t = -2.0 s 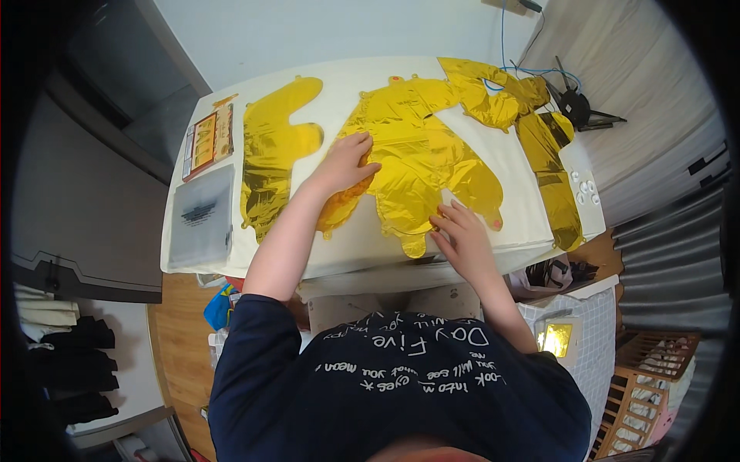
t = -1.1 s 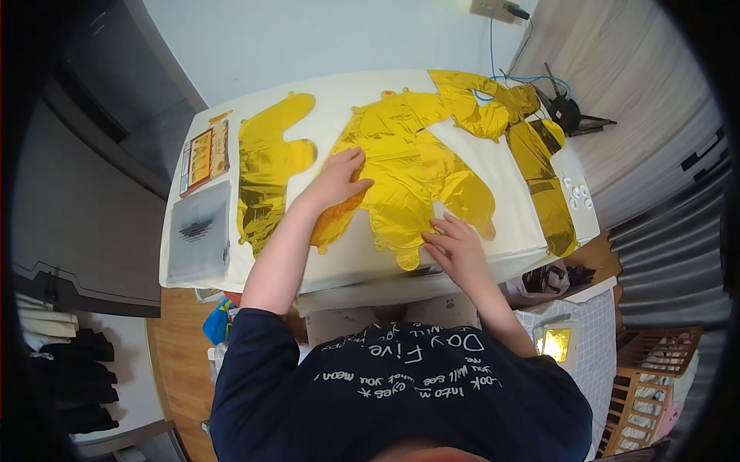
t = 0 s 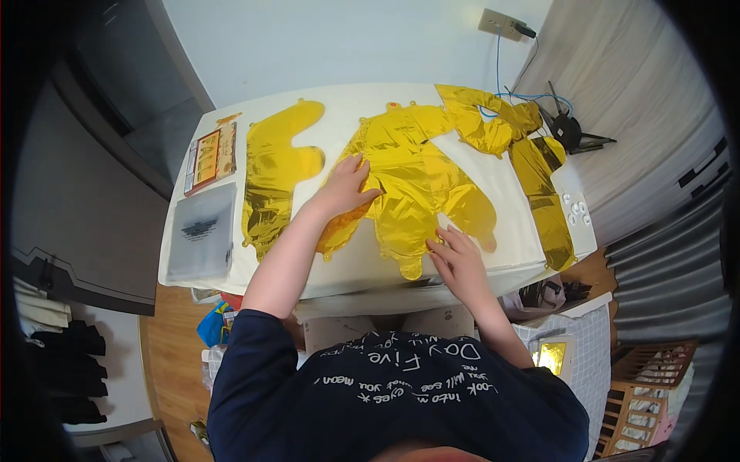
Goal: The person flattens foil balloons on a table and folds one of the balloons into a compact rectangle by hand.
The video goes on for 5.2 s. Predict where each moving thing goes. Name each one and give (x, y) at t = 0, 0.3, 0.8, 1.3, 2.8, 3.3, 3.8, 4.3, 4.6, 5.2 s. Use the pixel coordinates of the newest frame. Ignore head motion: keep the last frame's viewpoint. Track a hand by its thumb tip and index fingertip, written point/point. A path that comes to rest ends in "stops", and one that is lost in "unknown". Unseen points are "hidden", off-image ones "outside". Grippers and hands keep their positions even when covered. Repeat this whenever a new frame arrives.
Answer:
right hand: (434, 256)/(432, 242) (436, 258)/(433, 247) (404, 180)/(402, 163) (392, 183)/(392, 163) (420, 117)/(425, 100) (422, 122)/(426, 112) (426, 105)/(413, 89) (391, 104)/(387, 97) (400, 99)/(398, 98) (381, 119)/(387, 104)

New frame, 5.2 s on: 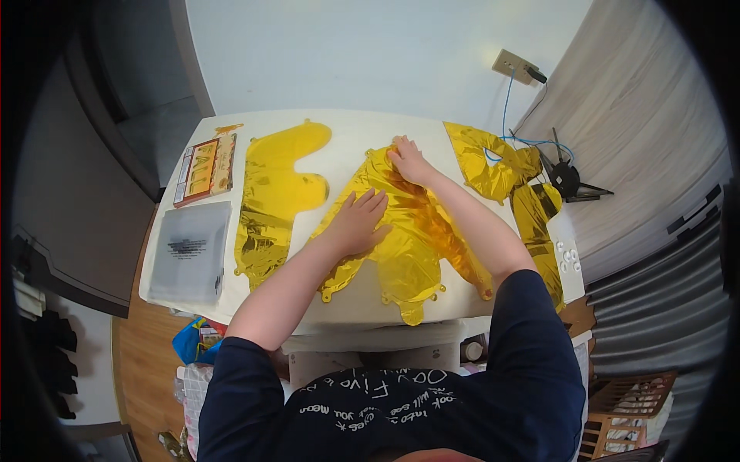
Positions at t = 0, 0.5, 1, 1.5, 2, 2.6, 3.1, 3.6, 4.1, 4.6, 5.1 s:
right hand: (388, 152)/(395, 137) (414, 146)/(412, 135) (383, 172)/(384, 144) (390, 154)/(385, 138) (403, 147)/(399, 132) (392, 155)/(394, 138) (404, 139)/(404, 125) (395, 154)/(398, 136) (402, 150)/(405, 131) (485, 229)/(495, 236) (464, 236)/(468, 240)

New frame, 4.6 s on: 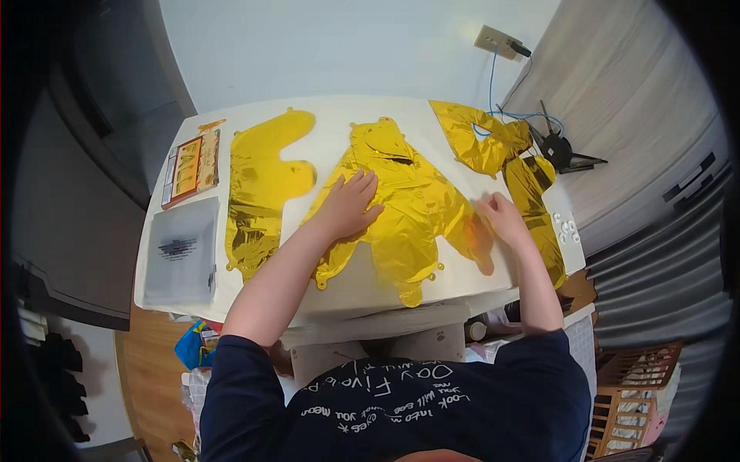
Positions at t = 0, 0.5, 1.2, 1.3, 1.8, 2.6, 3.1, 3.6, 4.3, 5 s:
gold foil balloon with splayed legs: (399, 200) (398, 201) (392, 199) (392, 199) (391, 201) (389, 201) (387, 201) (378, 203) (378, 201) hidden
right hand: (478, 203)/(488, 209) (457, 210)/(461, 214) (429, 177)/(430, 161) (418, 175)/(421, 157) (400, 196)/(404, 165) (392, 177)/(397, 151) (387, 180)/(394, 153) (381, 177)/(388, 151) (377, 189)/(386, 150) unknown

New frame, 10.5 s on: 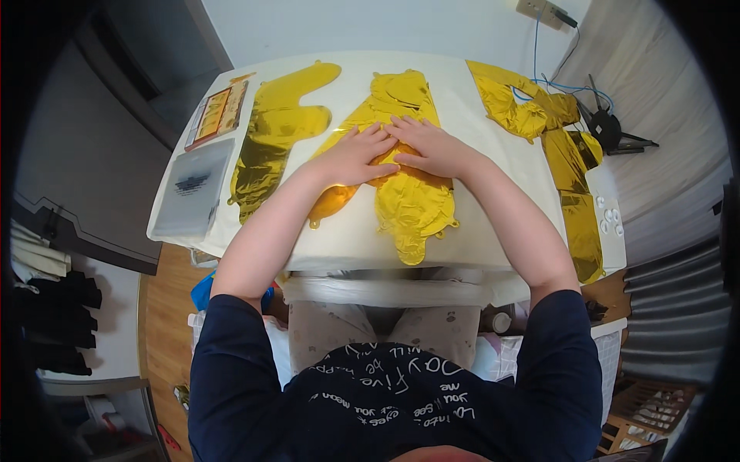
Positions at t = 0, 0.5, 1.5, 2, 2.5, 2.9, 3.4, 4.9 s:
left hand: (395, 172)/(398, 133) (395, 181)/(397, 131) (397, 182)/(393, 134) (394, 182)/(393, 134) (393, 176)/(393, 128) (434, 205)/(449, 184) (430, 213)/(449, 188) (322, 170)/(310, 172)
right hand: (398, 158)/(389, 126) (395, 152)/(386, 124) (400, 139)/(413, 108) stops

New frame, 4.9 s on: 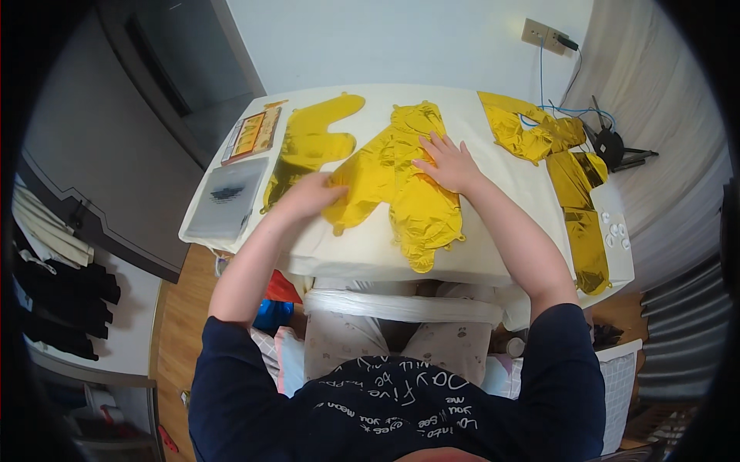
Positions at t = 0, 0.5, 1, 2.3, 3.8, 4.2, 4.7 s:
gold foil balloon with splayed legs: (410, 179) (422, 182) (424, 183) (428, 187) stops
left hand: (347, 189)/(335, 191) (418, 155)/(409, 157) (408, 147)/(417, 151) (399, 191)/(401, 175) unknown
right hand: (413, 164)/(424, 136) (416, 168)/(423, 137) (425, 176)/(418, 138) (424, 184)/(419, 140) (433, 160)/(422, 137) (436, 138)/(438, 123) (444, 151)/(441, 129)

